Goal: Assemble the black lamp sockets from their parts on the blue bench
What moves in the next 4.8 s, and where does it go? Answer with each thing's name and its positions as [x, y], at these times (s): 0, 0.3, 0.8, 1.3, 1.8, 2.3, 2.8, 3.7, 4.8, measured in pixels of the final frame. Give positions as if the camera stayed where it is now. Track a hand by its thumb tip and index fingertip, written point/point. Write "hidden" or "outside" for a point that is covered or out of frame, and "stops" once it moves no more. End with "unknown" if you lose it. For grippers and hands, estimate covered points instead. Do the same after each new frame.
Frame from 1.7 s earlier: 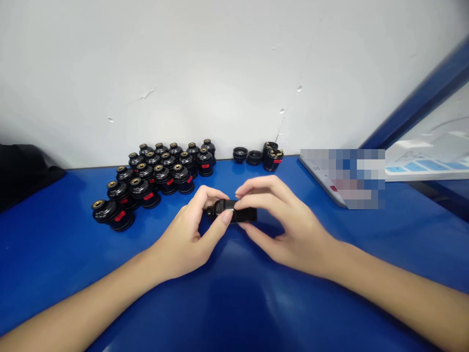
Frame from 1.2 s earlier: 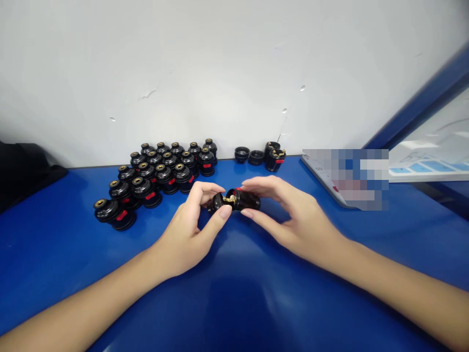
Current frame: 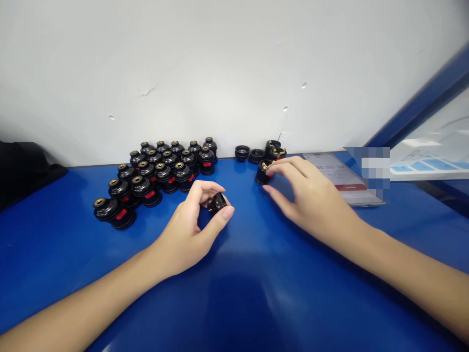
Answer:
black domed socket cap: [217, 203] [218, 204] [224, 205] [229, 209] [242, 149] [241, 148] [242, 148] stops
black socket body with red switch: [265, 173] [274, 171] [276, 171] [283, 169] stops
black domed socket cap: [206, 154] [206, 154] [206, 154] [206, 154] [206, 154] [206, 154] [206, 154] [241, 194] [219, 206]
black socket body with red switch: [207, 163] [207, 163] [207, 163] [207, 163] [207, 163] [207, 163] [207, 163] [239, 205] [237, 207]
black threaded socket ring: [207, 170] [207, 170] [207, 170] [207, 170] [207, 170] [207, 170] [207, 170] [237, 213] [250, 209]
left hand: [231, 207]/[224, 195] [231, 209]/[224, 195] [234, 214]/[227, 196] [242, 225]/[230, 193] [226, 205]/[220, 185] [221, 202]/[218, 187] [220, 201]/[217, 188] [219, 203]/[219, 190] [232, 214]/[232, 201]
right hand: [269, 185]/[266, 177] [270, 189]/[272, 169] [271, 187]/[274, 168] [249, 222]/[236, 221] [252, 154]/[244, 159] [250, 148]/[246, 153] [234, 150]/[222, 144] [248, 204]/[237, 185] [242, 220]/[241, 207]

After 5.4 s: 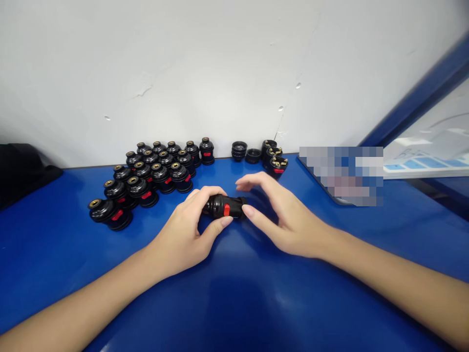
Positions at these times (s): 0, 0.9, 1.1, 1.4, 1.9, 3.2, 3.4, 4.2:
right hand: [243, 206]/[236, 191] [239, 219]/[236, 188] [240, 218]/[236, 185] [238, 215]/[236, 186] stops

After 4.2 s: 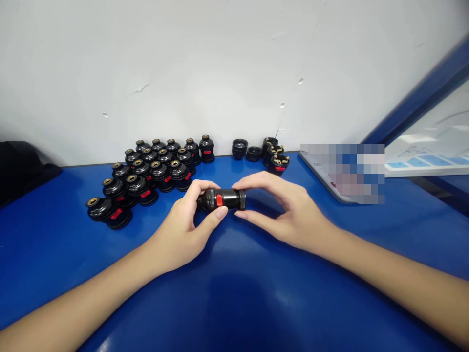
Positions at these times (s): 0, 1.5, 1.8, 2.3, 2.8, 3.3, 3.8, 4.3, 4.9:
black threaded socket ring: [242, 199] [246, 199] [242, 200] [243, 195] [258, 166] [260, 140] [255, 146] stops
right hand: [239, 212]/[235, 193] [237, 213]/[232, 188] [241, 211]/[232, 198] [239, 209]/[234, 190] [255, 186]/[253, 156] [259, 149]/[261, 150] [253, 151]/[255, 151] [252, 166]/[258, 154] [249, 197]/[241, 176]

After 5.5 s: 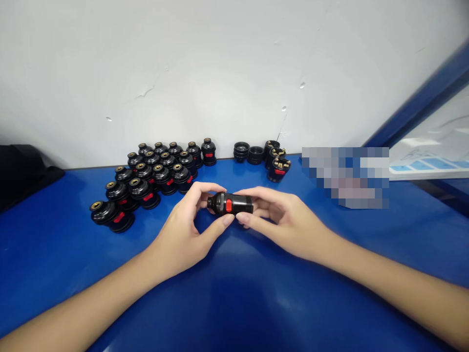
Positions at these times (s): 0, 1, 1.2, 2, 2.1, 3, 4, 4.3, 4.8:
black domed socket cap: [217, 203] [216, 214] [216, 215] [219, 212] [220, 212] [222, 211] [215, 203] [211, 201] [214, 199]
black socket body with red switch: [239, 204] [240, 214] [240, 215] [244, 212] [246, 211] [244, 212] [246, 197] [237, 189] [226, 160]
left hand: [230, 216]/[226, 196] [232, 218]/[229, 209] [232, 217]/[229, 210] [234, 219]/[234, 205] [234, 218]/[234, 205] [234, 216]/[231, 205] [228, 208]/[220, 195] [226, 205]/[216, 190] [224, 205]/[217, 187]
right hand: [235, 219]/[230, 202] [239, 229]/[237, 214] [240, 231]/[239, 218] [239, 223]/[235, 206] [241, 219]/[236, 209] [250, 218]/[254, 230] [253, 205]/[245, 203] [251, 199]/[236, 189] [236, 169]/[226, 161]

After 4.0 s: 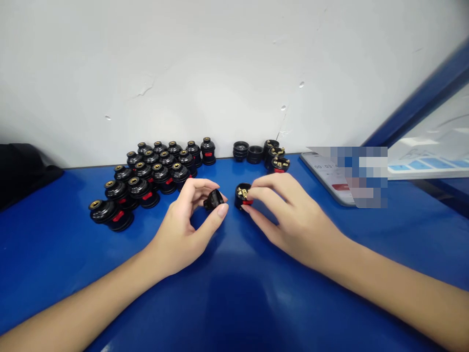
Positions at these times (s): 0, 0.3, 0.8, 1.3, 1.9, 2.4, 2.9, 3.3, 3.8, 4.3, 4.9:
black domed socket cap: [213, 200] [209, 199] [212, 197] [212, 192] [240, 136] [238, 143] stops
black socket body with red switch: [244, 196] [235, 187] [225, 159] [223, 154] stops
black lamp socket with red switch: [207, 151] [207, 151] [207, 151] [207, 151] [207, 151] [207, 151] [207, 151] [208, 153] [219, 181] [230, 203] [233, 207]
left hand: [227, 206]/[219, 193] [224, 203]/[214, 189] [223, 203]/[215, 185] [220, 200]/[215, 184] [217, 198]/[215, 184] [214, 199]/[215, 188] [208, 197]/[210, 189] [207, 197]/[209, 189] [207, 200]/[208, 188] [215, 208]/[218, 193] [230, 221]/[229, 191]
right hand: [251, 203]/[243, 201] [250, 197]/[234, 188] [235, 168]/[225, 160] [232, 184]/[218, 180] [248, 142]/[243, 146] [246, 146]/[243, 150] [228, 148]/[215, 139] [220, 155]/[205, 153] [237, 183]/[218, 182] [248, 213]/[235, 191] [245, 219]/[229, 190]

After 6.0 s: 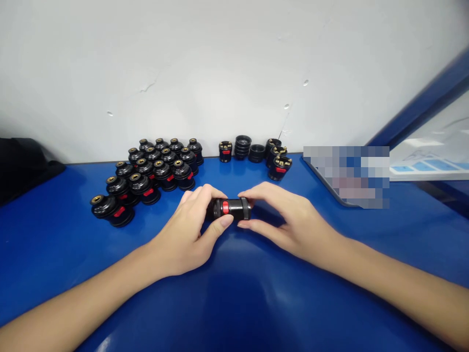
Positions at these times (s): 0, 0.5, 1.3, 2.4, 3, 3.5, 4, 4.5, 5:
right hand: [242, 222]/[240, 203] [244, 218]/[238, 193] [245, 220]/[237, 191] [247, 218]/[240, 189] [244, 218]/[239, 193] [242, 218]/[236, 192] [244, 213]/[235, 194] [244, 214]/[235, 195] [246, 215]/[239, 194]

